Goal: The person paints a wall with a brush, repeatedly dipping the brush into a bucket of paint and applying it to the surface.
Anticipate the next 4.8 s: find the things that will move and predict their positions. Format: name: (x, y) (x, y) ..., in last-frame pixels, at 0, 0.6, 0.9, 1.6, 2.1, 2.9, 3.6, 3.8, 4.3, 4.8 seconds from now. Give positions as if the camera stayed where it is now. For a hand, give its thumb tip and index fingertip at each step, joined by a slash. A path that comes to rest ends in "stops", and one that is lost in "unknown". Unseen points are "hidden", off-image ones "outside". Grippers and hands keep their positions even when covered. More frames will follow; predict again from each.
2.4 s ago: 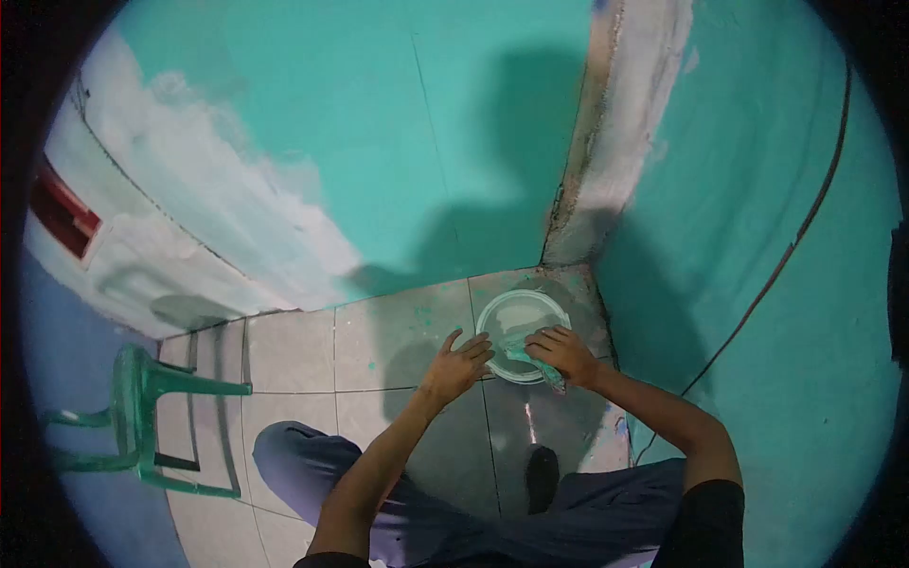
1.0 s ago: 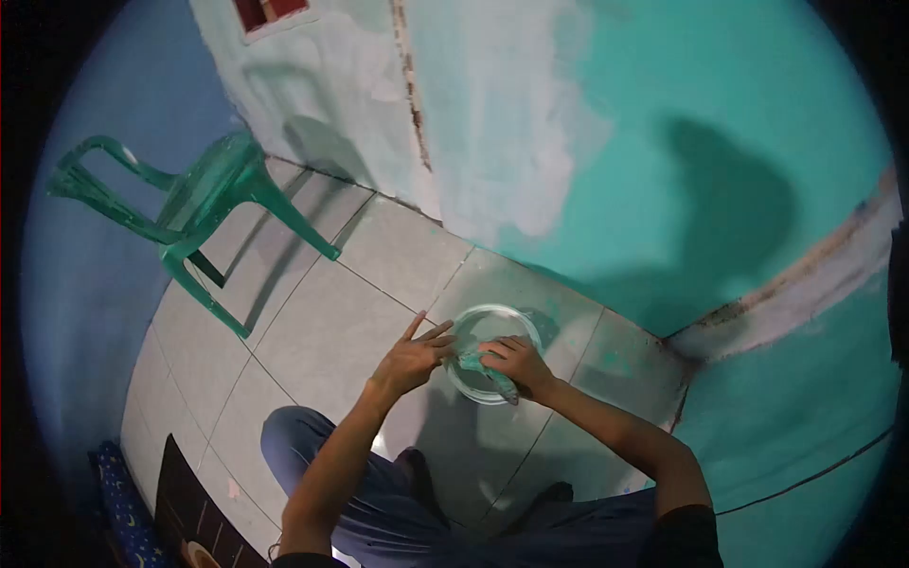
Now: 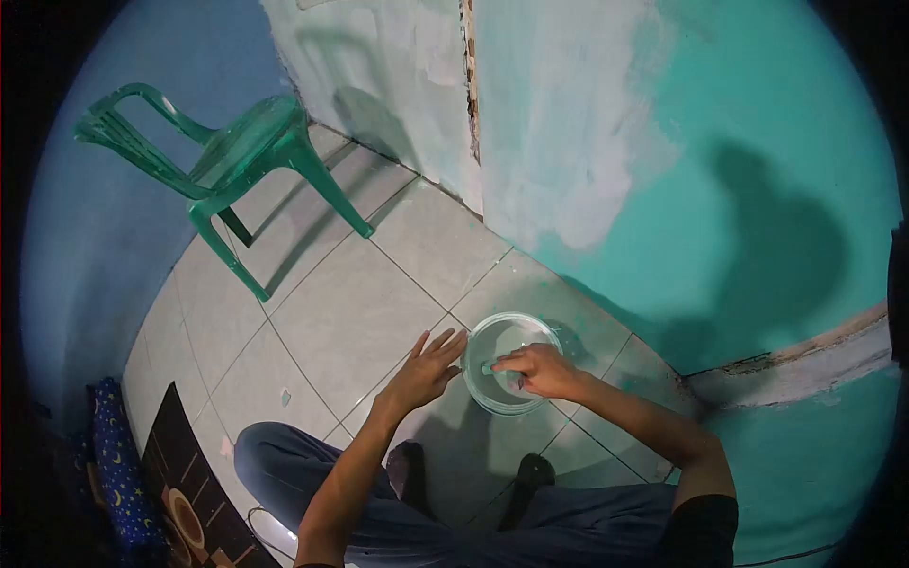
paintbrush with teal handle: (501, 371) (528, 412) (526, 409) (540, 404) (538, 398) (535, 409) (534, 413) (534, 412) (535, 412) (564, 348)
left hand: (457, 370)/(467, 335) (454, 353)/(461, 321) (468, 378)/(469, 337) (493, 413)/(484, 342) (483, 405)/(484, 336) (487, 407)/(466, 327) (486, 406)/(467, 327) (487, 407)/(466, 329) (485, 400)/(466, 321) (502, 340)/(478, 262)
right hand: (517, 372)/(494, 365) (532, 415)/(510, 410) (533, 406)/(507, 396) (545, 401)/(527, 393) (538, 398)/(534, 394) (535, 407)/(513, 395) (534, 403)/(512, 392) (535, 403)/(512, 392) (539, 398)/(514, 391) (561, 340)/(545, 330)

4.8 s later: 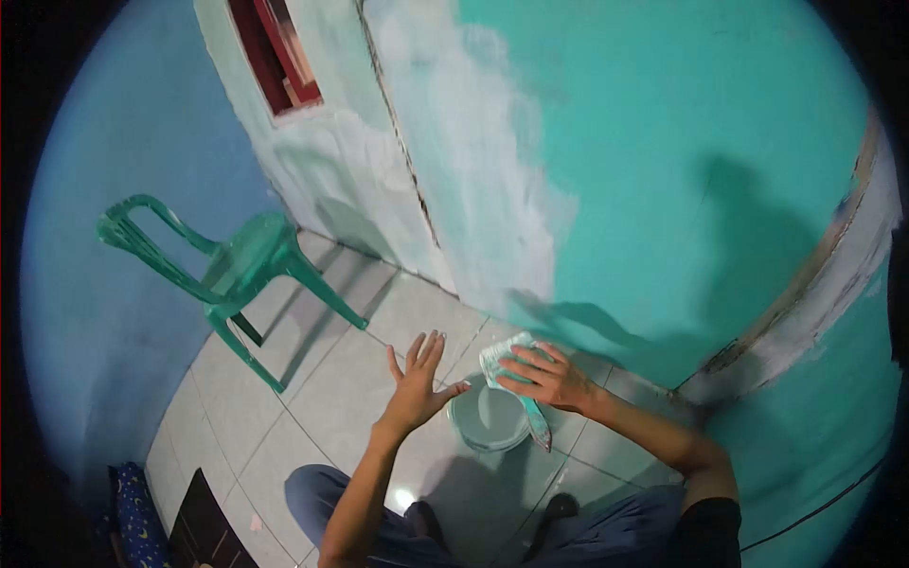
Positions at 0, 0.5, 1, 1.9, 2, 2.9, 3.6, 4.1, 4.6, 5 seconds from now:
paintbrush with teal handle: (521, 386) (543, 309) (539, 192) (518, 252) (510, 198) (530, 297) (547, 281) (560, 293) (553, 268) (554, 294)
left hand: (470, 389)/(439, 332) (481, 296)/(465, 243) (479, 238)/(472, 206) (454, 264)/(444, 229) (458, 261)/(448, 224) (466, 262)/(455, 224) (474, 270)/(467, 233) (504, 278)/(500, 240) (500, 282)/(496, 241) (489, 276)/(484, 236)
right hand: (519, 381)/(500, 374) (544, 294)/(523, 284) (551, 203)/(525, 184) (535, 251)/(508, 228) (529, 191)/(495, 167) (554, 275)/(524, 261) (570, 268)/(538, 248) (585, 277)/(555, 262) (577, 264)/(555, 248) (584, 283)/(562, 266)

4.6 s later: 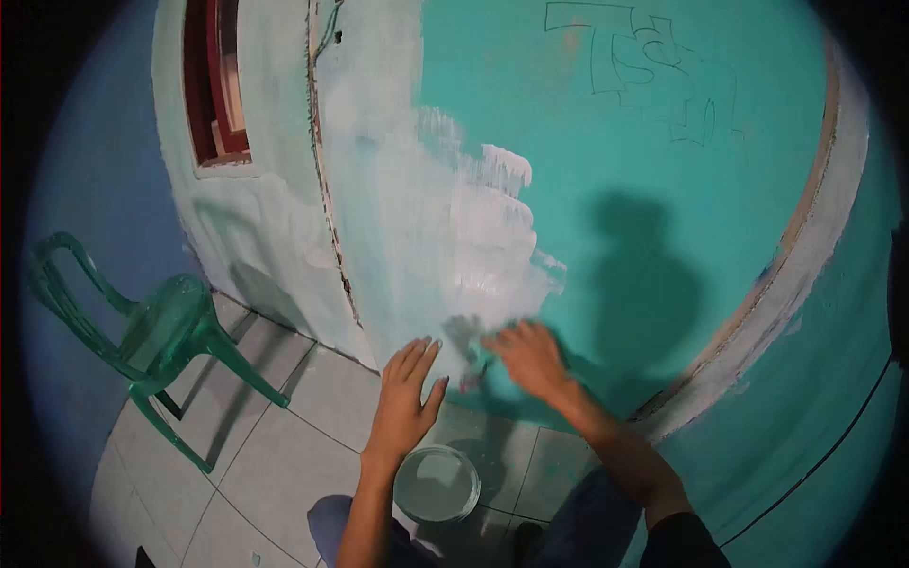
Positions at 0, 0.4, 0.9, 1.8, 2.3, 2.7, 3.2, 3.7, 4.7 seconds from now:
paintbrush with teal handle: (486, 355) (487, 378) (481, 306) (437, 275) (427, 329) (467, 316) (507, 295) (553, 226) (553, 217)
left hand: (443, 379)/(438, 340) (433, 376)/(427, 337) (417, 362)/(406, 326) (368, 346)/(358, 315) (367, 350)/(356, 315) (384, 348)/(372, 316) (412, 349)/(402, 317) (408, 352)/(398, 319) (411, 361)/(402, 327)
right hand: (509, 350)/(487, 336) (515, 365)/(493, 351) (501, 297)/(471, 277) (451, 277)/(429, 248) (439, 335)/(420, 312) (490, 307)/(461, 291) (534, 281)/(500, 259) (579, 218)/(551, 193) (592, 198)/(564, 166)

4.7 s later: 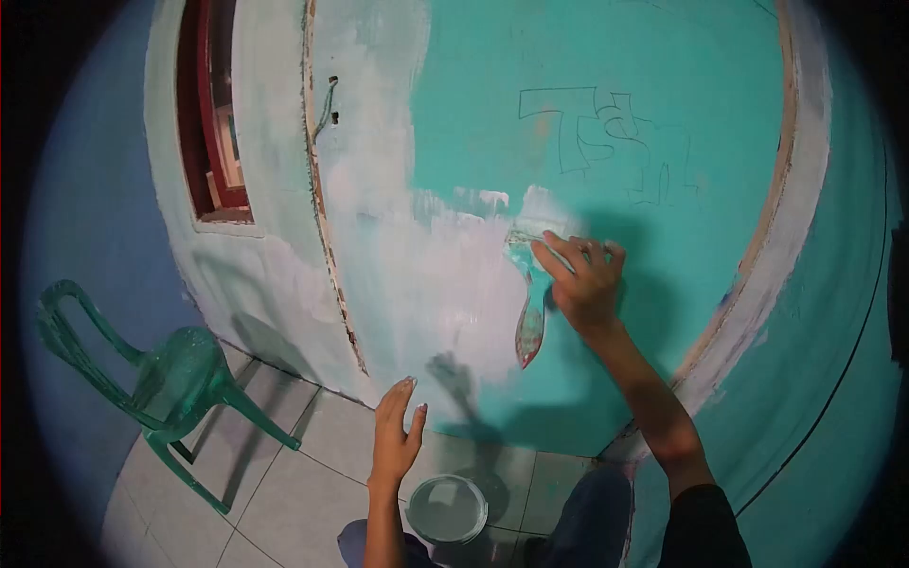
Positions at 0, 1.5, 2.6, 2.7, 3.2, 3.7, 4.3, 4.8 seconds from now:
paintbrush with teal handle: (534, 284) (453, 409) (510, 425) (509, 443) (493, 398) (526, 280) (493, 361) (471, 425)
left hand: (423, 405)/(413, 378) (405, 403)/(392, 376) unknown
right hand: (565, 263)/(541, 242) (473, 399)/(452, 391) (527, 416)/(505, 407) (528, 434)/(506, 427) (512, 390)/(487, 378) (554, 272)/(518, 249) (516, 347)/(491, 333) (489, 412)/(468, 403)

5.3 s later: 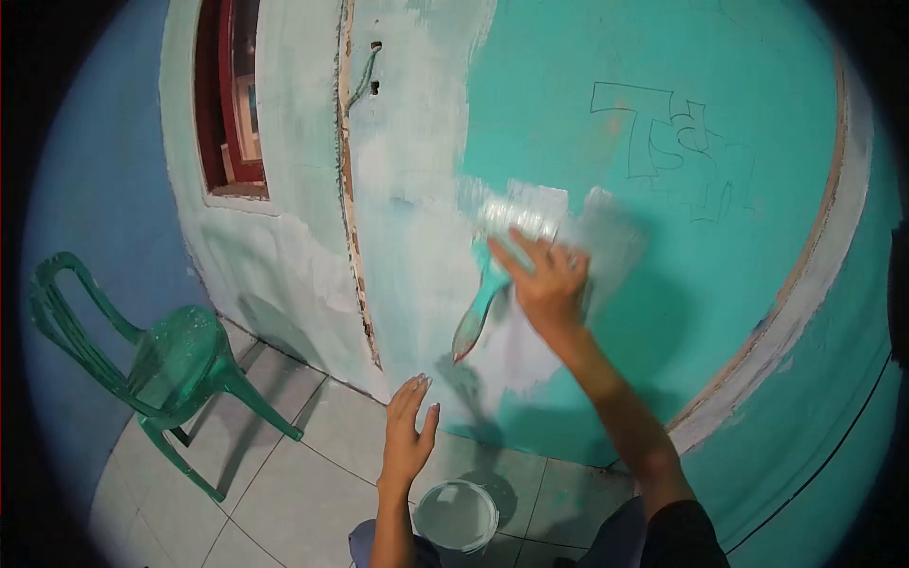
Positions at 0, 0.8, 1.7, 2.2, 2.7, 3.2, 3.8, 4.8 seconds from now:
paintbrush with teal handle: (496, 270) (473, 338) (466, 421) (498, 428) (532, 406) (527, 408) (512, 425) (536, 391)
left hand: (435, 406)/(427, 376) (425, 413)/(414, 382) (423, 452)/(403, 418) (457, 450)/(448, 421) (464, 512)/(447, 486) (459, 508)/(446, 488) (458, 499)/(451, 482) (458, 496)/(453, 481)
right hand: (527, 262)/(493, 238) (500, 327)/(469, 308) (486, 407)/(467, 397) (511, 425)/(493, 409) (545, 403)/(533, 393) (543, 403)/(523, 393) (530, 413)/(508, 407) (552, 379)/(530, 365)

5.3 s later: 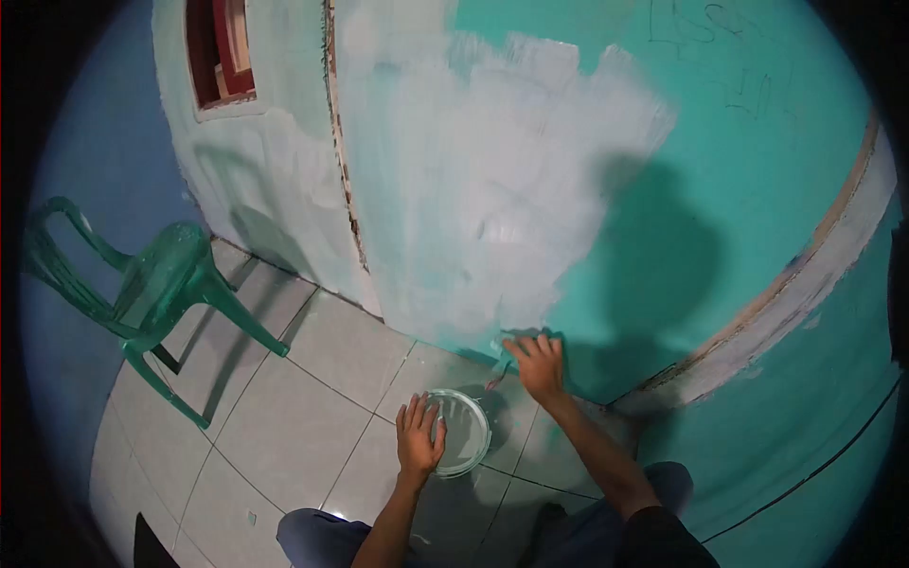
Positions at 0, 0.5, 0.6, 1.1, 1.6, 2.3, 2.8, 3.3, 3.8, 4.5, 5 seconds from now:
paintbrush with teal handle: (504, 358) (510, 324) (497, 344) (585, 169) (525, 277) (551, 209) (522, 204) (471, 428) (455, 450) stops
left hand: (440, 418)/(436, 401) (441, 419)/(437, 402) (440, 419)/(437, 402) (439, 420)/(436, 403) (444, 416)/(439, 396) (450, 372)/(453, 340) (441, 375)/(441, 336) (430, 459)/(408, 413) (428, 472)/(403, 421) stops
right hand: (524, 349)/(506, 334) (536, 315)/(511, 296) (524, 330)/(501, 312) (619, 171)/(585, 129) (552, 266)/(519, 238) (569, 209)/(538, 178) (541, 201)/(508, 165) (478, 417)/(456, 411) (465, 449)/(449, 443) (459, 454)/(449, 442) (459, 454)/(449, 441)

